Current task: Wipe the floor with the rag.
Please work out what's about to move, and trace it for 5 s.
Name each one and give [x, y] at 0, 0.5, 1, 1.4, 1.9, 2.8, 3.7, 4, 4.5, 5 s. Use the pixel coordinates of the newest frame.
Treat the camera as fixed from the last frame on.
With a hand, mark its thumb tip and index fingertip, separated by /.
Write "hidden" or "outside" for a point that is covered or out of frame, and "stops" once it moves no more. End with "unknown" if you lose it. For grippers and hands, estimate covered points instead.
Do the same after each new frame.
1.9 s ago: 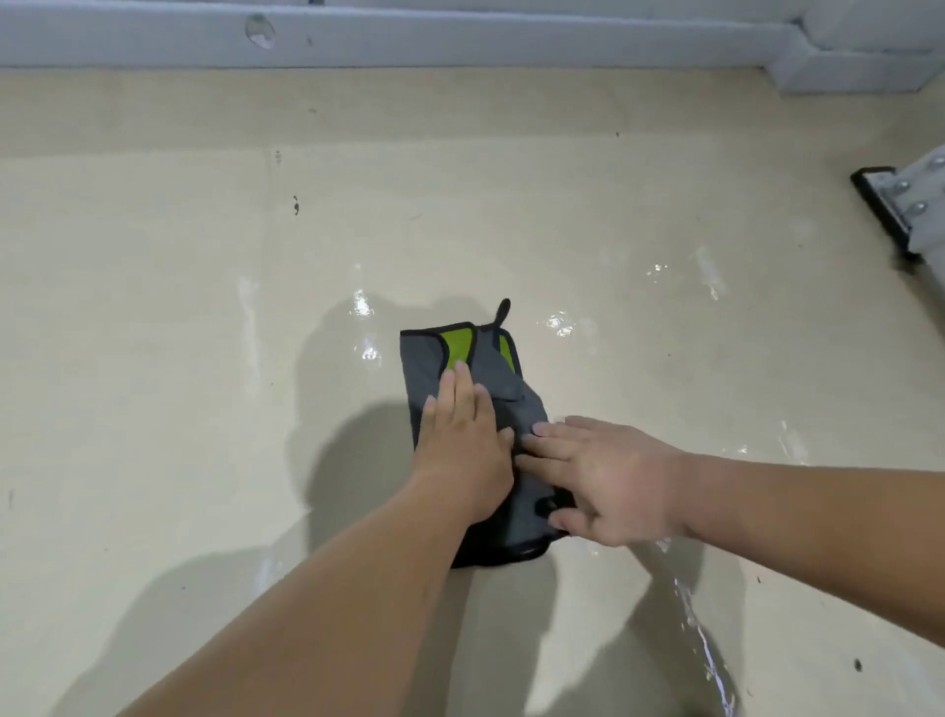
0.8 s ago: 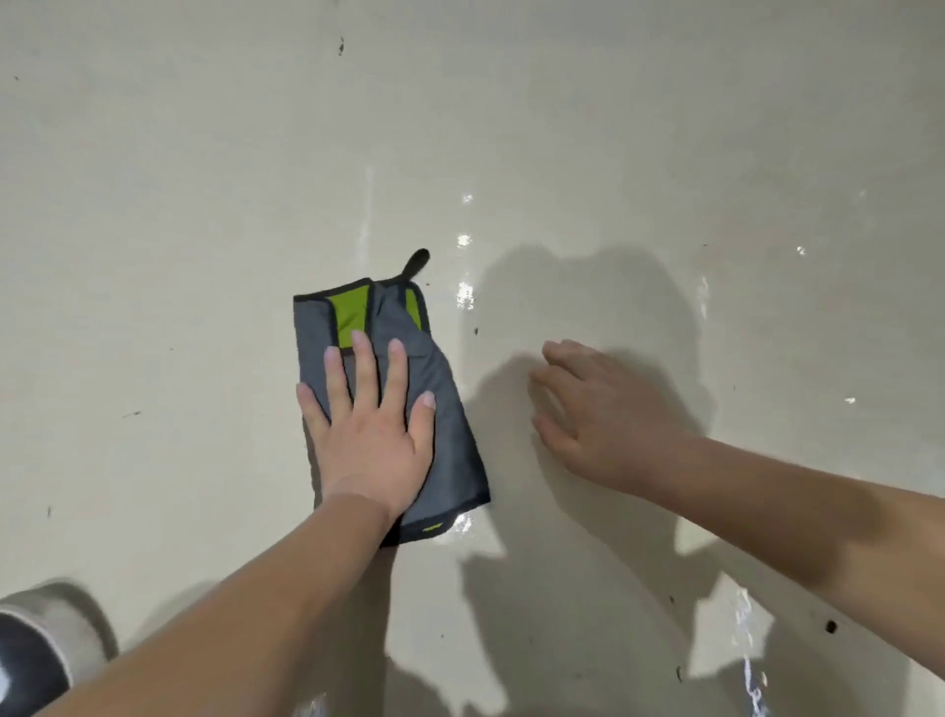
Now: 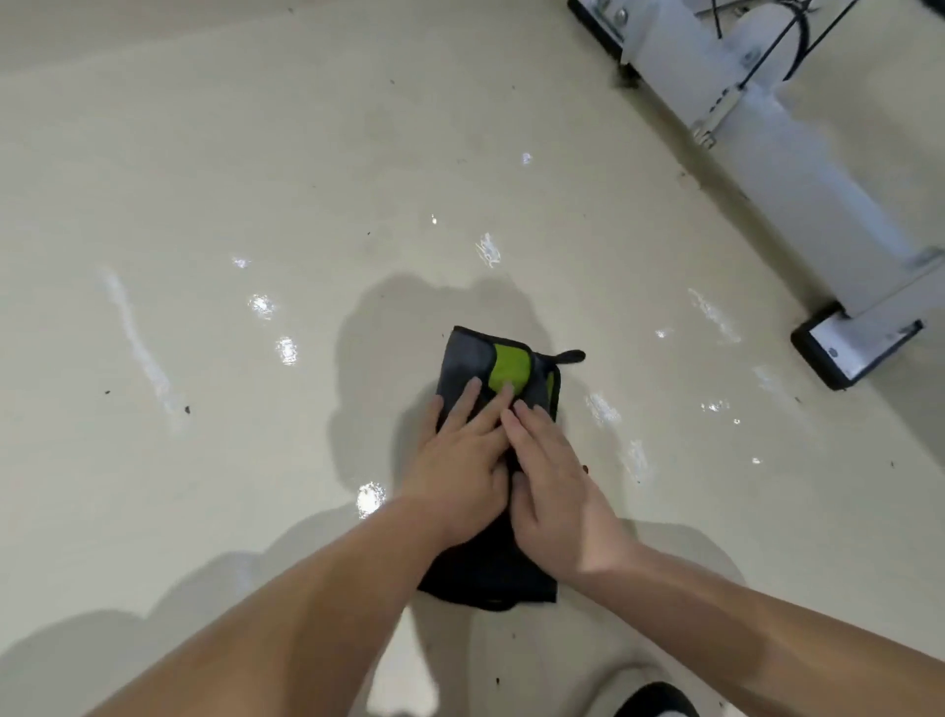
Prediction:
gray and green rag: [495, 470] [639, 392] [500, 467] [699, 455] [664, 345] [378, 370] [323, 231] [239, 152] [296, 37] [336, 89]
left hand: [498, 453]/[524, 407] [463, 437]/[430, 357] [378, 440]/[383, 396] [560, 452]/[552, 364] [523, 411]/[496, 329] [388, 404]/[386, 332] [367, 250]/[361, 187] [281, 137]/[264, 97] [331, 11]/outside [351, 104]/[379, 88]
right hand: [518, 475]/[509, 412] [581, 379]/[641, 340] [446, 526]/[466, 430] [637, 440]/[705, 403] [600, 318]/[659, 302] [430, 288]/[415, 275] [430, 163]/[428, 137] [382, 155]/[415, 111] [397, 165]/[420, 80] [392, 158]/[419, 73]

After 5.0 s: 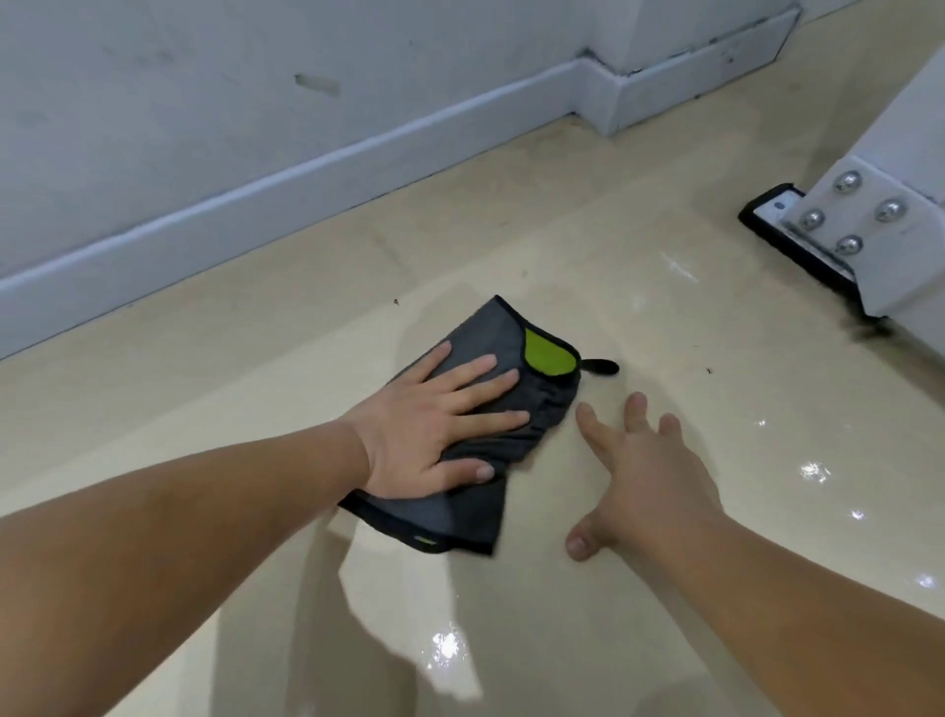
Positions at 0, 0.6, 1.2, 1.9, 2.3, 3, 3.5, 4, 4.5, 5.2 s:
gray and green rag: [464, 429] [520, 344] [468, 537] [546, 359] [696, 327] [626, 580] outside outside outside outside
left hand: [490, 461]/[519, 409] [563, 354]/[562, 309] [490, 579]/[476, 500] [588, 359]/[565, 316] [747, 345]/[728, 303] [666, 613]/[649, 528] outside outside outside outside
right hand: [562, 549]/[577, 389] [561, 540]/[574, 387] [584, 532]/[604, 389] [802, 578]/[792, 418] [799, 564]/[795, 413] [903, 654]/[877, 578] outside outside outside outside

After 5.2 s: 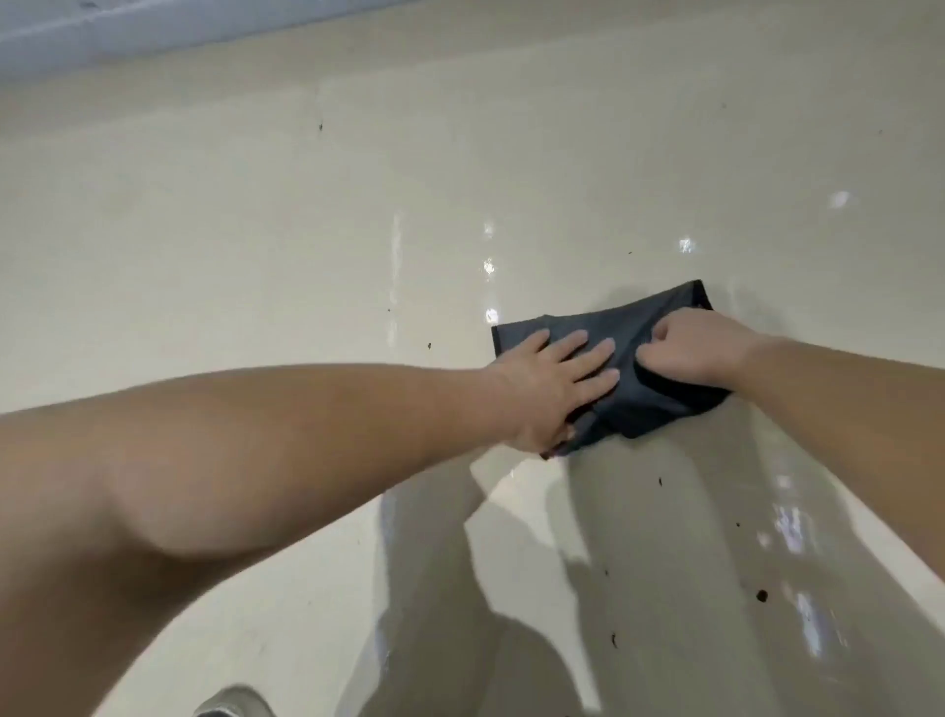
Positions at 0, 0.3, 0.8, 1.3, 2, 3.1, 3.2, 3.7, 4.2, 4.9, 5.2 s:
gray and green rag: [613, 370] [564, 418] [237, 523] [295, 553] [243, 519] [305, 610] [277, 611] outside [159, 626] [338, 497] [518, 613]
left hand: [577, 426]/[613, 368] [528, 475]/[565, 440] [178, 557]/[212, 537] [317, 613]/[350, 558] [298, 558]/[301, 502] [328, 674]/[321, 577] [293, 665]/[297, 581] [7, 598]/outside [169, 689]/[184, 611] [373, 549]/[355, 475] [503, 716]/[536, 633]
right hand: [652, 358]/[669, 371] [627, 396]/[628, 410] [302, 453]/[323, 462] [307, 414]/[317, 430] [234, 474]/[237, 483] [198, 538]/[222, 536] [205, 547]/[220, 549] [108, 560]/[114, 569] [81, 578]/[81, 592] [338, 497]/[346, 514] [501, 633]/[513, 658]

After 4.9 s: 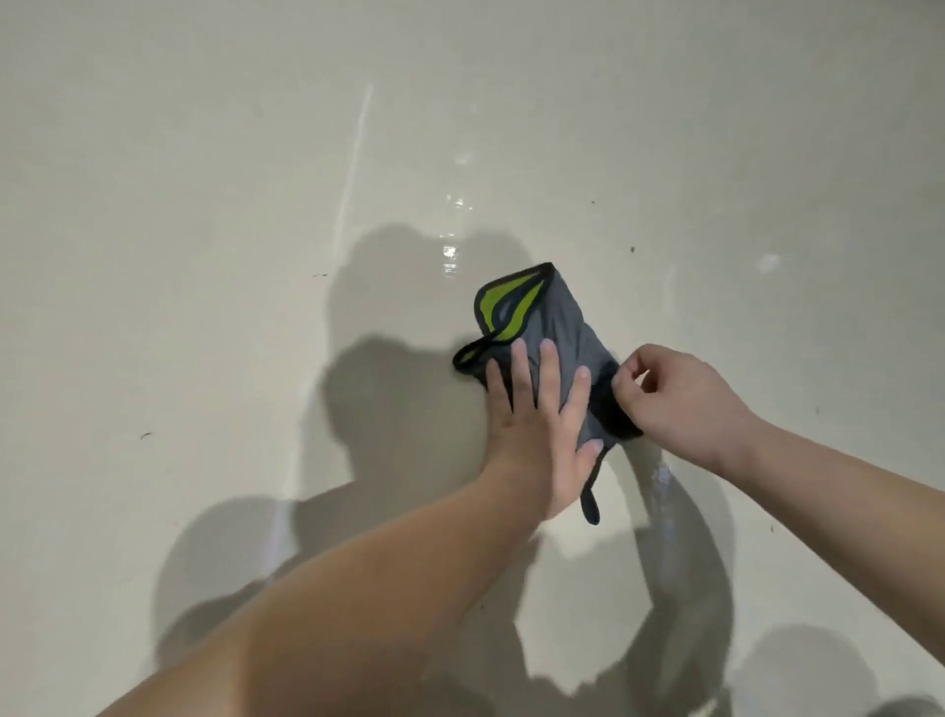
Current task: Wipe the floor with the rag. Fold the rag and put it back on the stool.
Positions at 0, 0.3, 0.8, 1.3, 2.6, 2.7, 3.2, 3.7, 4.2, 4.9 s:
gray and green rag: [549, 377] [710, 504] [559, 578] [129, 554] [7, 201] outside outside outside outside outside
left hand: [595, 432]/[575, 359] [701, 583]/[722, 521] [515, 653]/[557, 583] [127, 636]/[167, 533] [4, 177]/outside outside outside outside outside outside
right hand: [616, 372]/[620, 390] [736, 514]/[741, 535] [629, 501]/[635, 512] [235, 444]/[239, 457] outside/[106, 179] outside outside outside outside outside

